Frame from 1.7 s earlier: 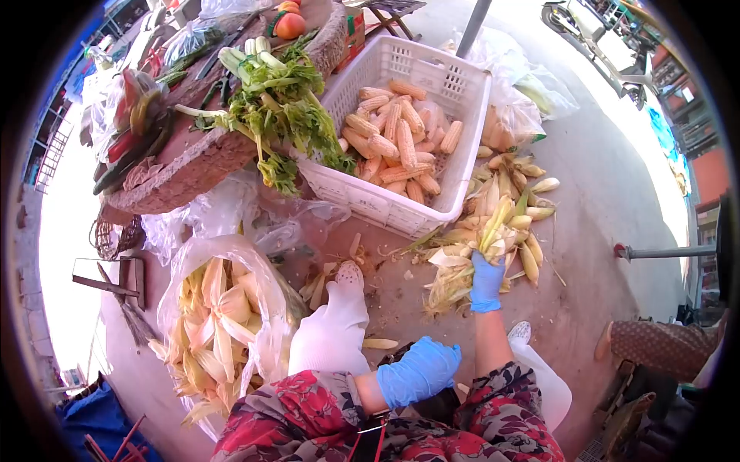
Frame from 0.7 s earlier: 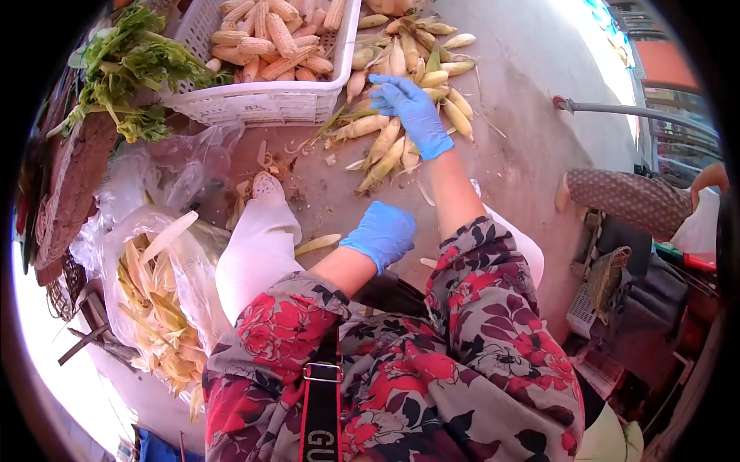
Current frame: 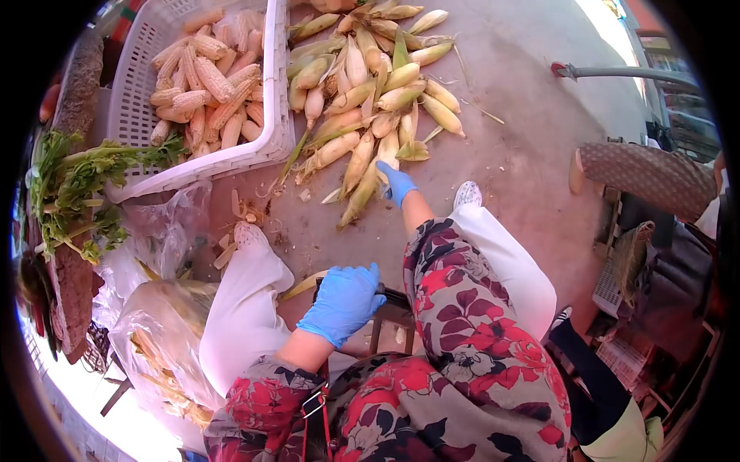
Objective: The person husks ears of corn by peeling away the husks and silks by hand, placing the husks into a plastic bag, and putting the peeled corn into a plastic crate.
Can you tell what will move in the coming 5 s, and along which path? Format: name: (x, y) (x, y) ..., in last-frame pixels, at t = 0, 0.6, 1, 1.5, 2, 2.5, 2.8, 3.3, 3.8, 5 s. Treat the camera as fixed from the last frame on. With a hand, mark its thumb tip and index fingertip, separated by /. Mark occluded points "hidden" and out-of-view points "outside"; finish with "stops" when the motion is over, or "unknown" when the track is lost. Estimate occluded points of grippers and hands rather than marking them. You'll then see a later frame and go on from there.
ear of corn: (363, 192) (368, 251) (400, 302) (412, 308) (452, 258) (482, 270) (463, 295) (435, 305) (370, 293) (345, 276)
bunch of corn husks with stalk end: hidden hidden hidden hidden hidden hidden hidden hidden (453, 437) outside
left hand: (378, 297)/(372, 269) (408, 305)/(410, 282) (447, 373)/(448, 372) (464, 385)/(469, 380) (477, 426)/(478, 425) (487, 396)/(492, 373) (465, 393)/(479, 391) (482, 453)/(480, 422) (384, 430)/(404, 362) (339, 351)/(352, 334)
right hand: (378, 165)/(380, 177) (418, 362)/(412, 330) (467, 408)/(479, 389) (499, 376)/(498, 364) (497, 261)/(490, 244) (571, 354)/(552, 355) (573, 389)/(545, 390) (528, 369)/(518, 397) (511, 424)/(492, 427) outside

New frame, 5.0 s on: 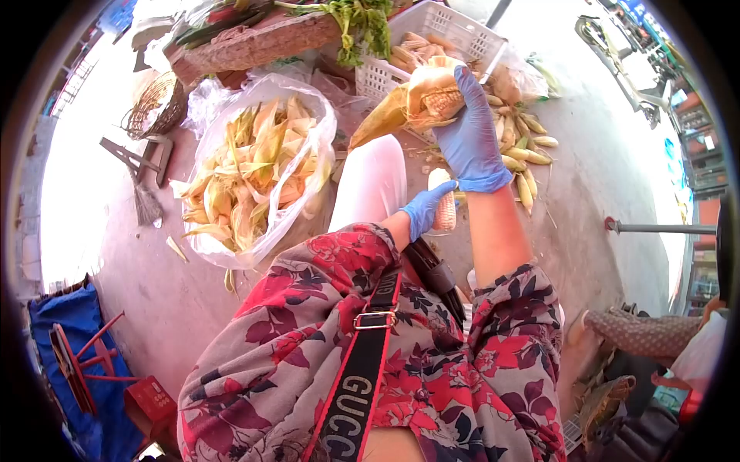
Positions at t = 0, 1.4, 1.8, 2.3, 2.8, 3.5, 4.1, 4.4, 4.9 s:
ear of corn: hidden (472, 186) (465, 169) (496, 213) (510, 230) (494, 234) (535, 202) (545, 222) (553, 217)
bunch of yellow corn husks: hidden hidden hidden hidden hidden hidden hidden (517, 231) (502, 260)
left hand: (451, 185)/(457, 191) (474, 188)/(478, 179) (481, 154)/(488, 143) (511, 198)/(514, 196) (558, 236)/(560, 238) (511, 218)/(517, 224) (549, 161)/(544, 180) (511, 193)/(504, 209) (547, 252)/(548, 209)
right hand: (463, 70)/(435, 65) (451, 195)/(447, 190) (476, 159)/(476, 158) (518, 214)/(516, 217) (534, 218)/(530, 220) (550, 253)/(549, 243) (553, 220)/(547, 202) (584, 218)/(572, 212) (594, 228)/(584, 207)

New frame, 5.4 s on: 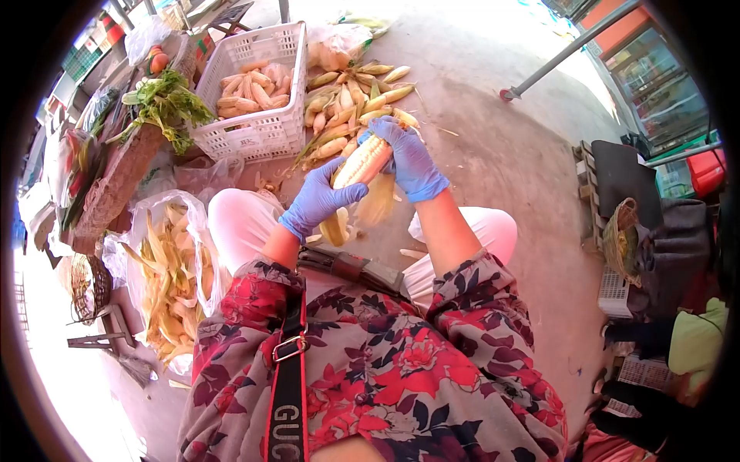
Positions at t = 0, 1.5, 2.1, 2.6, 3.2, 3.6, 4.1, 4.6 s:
ear of corn: (363, 163) (334, 179) (382, 144) (415, 123) (275, 82) hidden hidden hidden
ear of corn: (345, 156) (345, 156) (345, 156) (345, 156) (345, 156) (345, 156) (322, 151) (353, 162)
bunch of pale corn husks: (377, 199) (370, 166) (156, 316) hidden hidden hidden hidden hidden
bunch of yellow corn husks: (335, 225) (336, 236) (301, 242) (137, 215) hidden hidden hidden hidden
left hand: (365, 190)/(361, 167) (338, 187)/(337, 194) (286, 203)/(290, 197) (136, 208)/(133, 198) (282, 164)/(280, 144) (342, 193)/(346, 186) (328, 166)/(335, 155) (348, 150)/(349, 138)
right hand: (377, 122)/(370, 126) (350, 110)/(358, 112) (169, 249)/(157, 217) (423, 107)/(414, 111) (301, 71)/(291, 74) (351, 153)/(351, 151) (324, 153)/(325, 147) (354, 158)/(352, 151)

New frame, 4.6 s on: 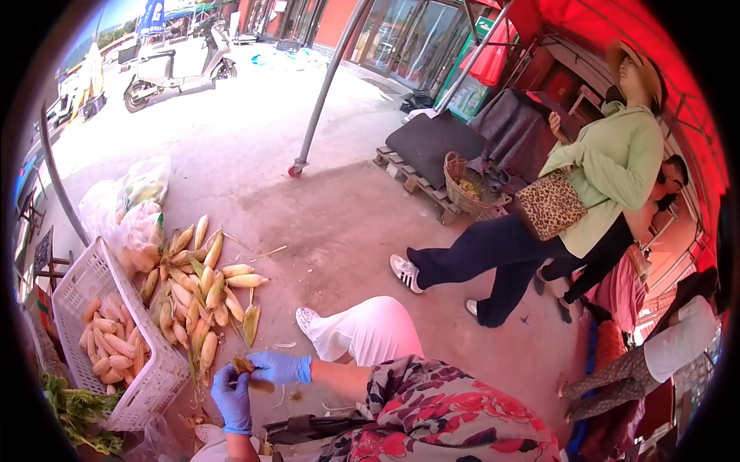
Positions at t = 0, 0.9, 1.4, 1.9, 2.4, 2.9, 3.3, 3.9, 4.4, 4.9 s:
ear of corn: (252, 375) (267, 363) (234, 407) (265, 383) (281, 373) (286, 382) (300, 394) (266, 427) (296, 351) (203, 375)
bunch of corn husks: hidden hidden hidden hidden hidden (295, 421) outside hidden hidden hidden
left hand: (243, 376)/(234, 366) (285, 376)/(266, 368) (159, 385)/(175, 385) (267, 391)/(255, 384) (319, 400)/(272, 374) (297, 423)/(287, 416) unknown
right hand: (253, 377)/(244, 372) (276, 357)/(265, 359) (335, 394)/(324, 398) (267, 397)/(258, 372) (275, 347)/(257, 353) (287, 406)/(270, 388) (306, 404)/(275, 401) (279, 453)/(263, 429) (293, 316)/(274, 332) (188, 376)/(189, 380)

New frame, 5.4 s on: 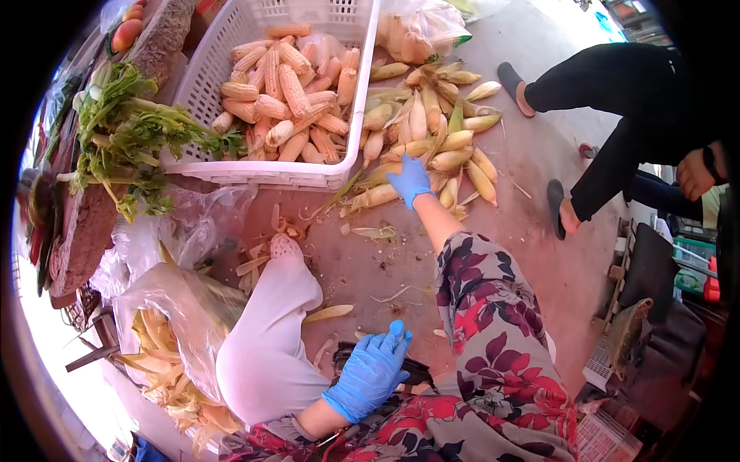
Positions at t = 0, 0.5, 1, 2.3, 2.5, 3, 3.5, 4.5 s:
ear of corn: hidden (375, 152) (431, 215) (441, 445) (436, 449) (449, 439) (260, 319) outside
left hand: (403, 374)/(408, 336) (389, 354)/(397, 335) (399, 355)/(402, 324) (454, 432)/(449, 431) (456, 449)/(448, 449) (439, 442)/(449, 429) (80, 291)/(118, 323) outside
right hand: (390, 175)/(405, 157) (377, 133)/(377, 128) (428, 223)/(430, 200) (462, 445)/(464, 431) (461, 433)/(458, 423) (475, 434)/(467, 432) outside outside

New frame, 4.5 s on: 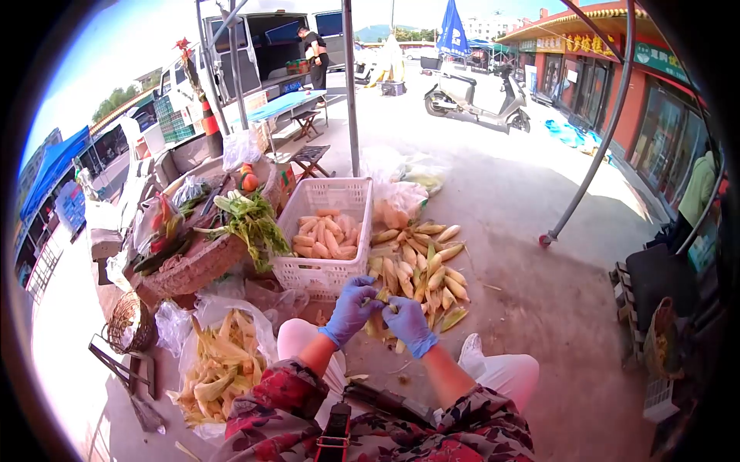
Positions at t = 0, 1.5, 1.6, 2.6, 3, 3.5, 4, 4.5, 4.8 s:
ear of corn: (377, 310) (373, 305) (373, 305) (406, 310) (351, 295) (392, 291) (387, 294) (413, 347) (359, 339)
bunch of green corn husks: hidden hidden hidden hidden (388, 337) (396, 340) (405, 356) (452, 361) (408, 286)
left hand: (378, 302)/(377, 295) (348, 285)/(371, 283) (347, 288)/(369, 286) (405, 329)/(394, 293) (349, 290)/(357, 285) (406, 301)/(400, 282) (399, 299)/(401, 282) (412, 354)/(413, 336) (374, 340)/(368, 333)
right hand: (385, 308)/(387, 308) (364, 318)/(394, 289) (365, 323)/(393, 289) (397, 302)/(408, 305) (395, 315)/(400, 317) (404, 301)/(402, 286) (384, 332)/(386, 316) (402, 367)/(399, 357) (398, 251)/(403, 251)

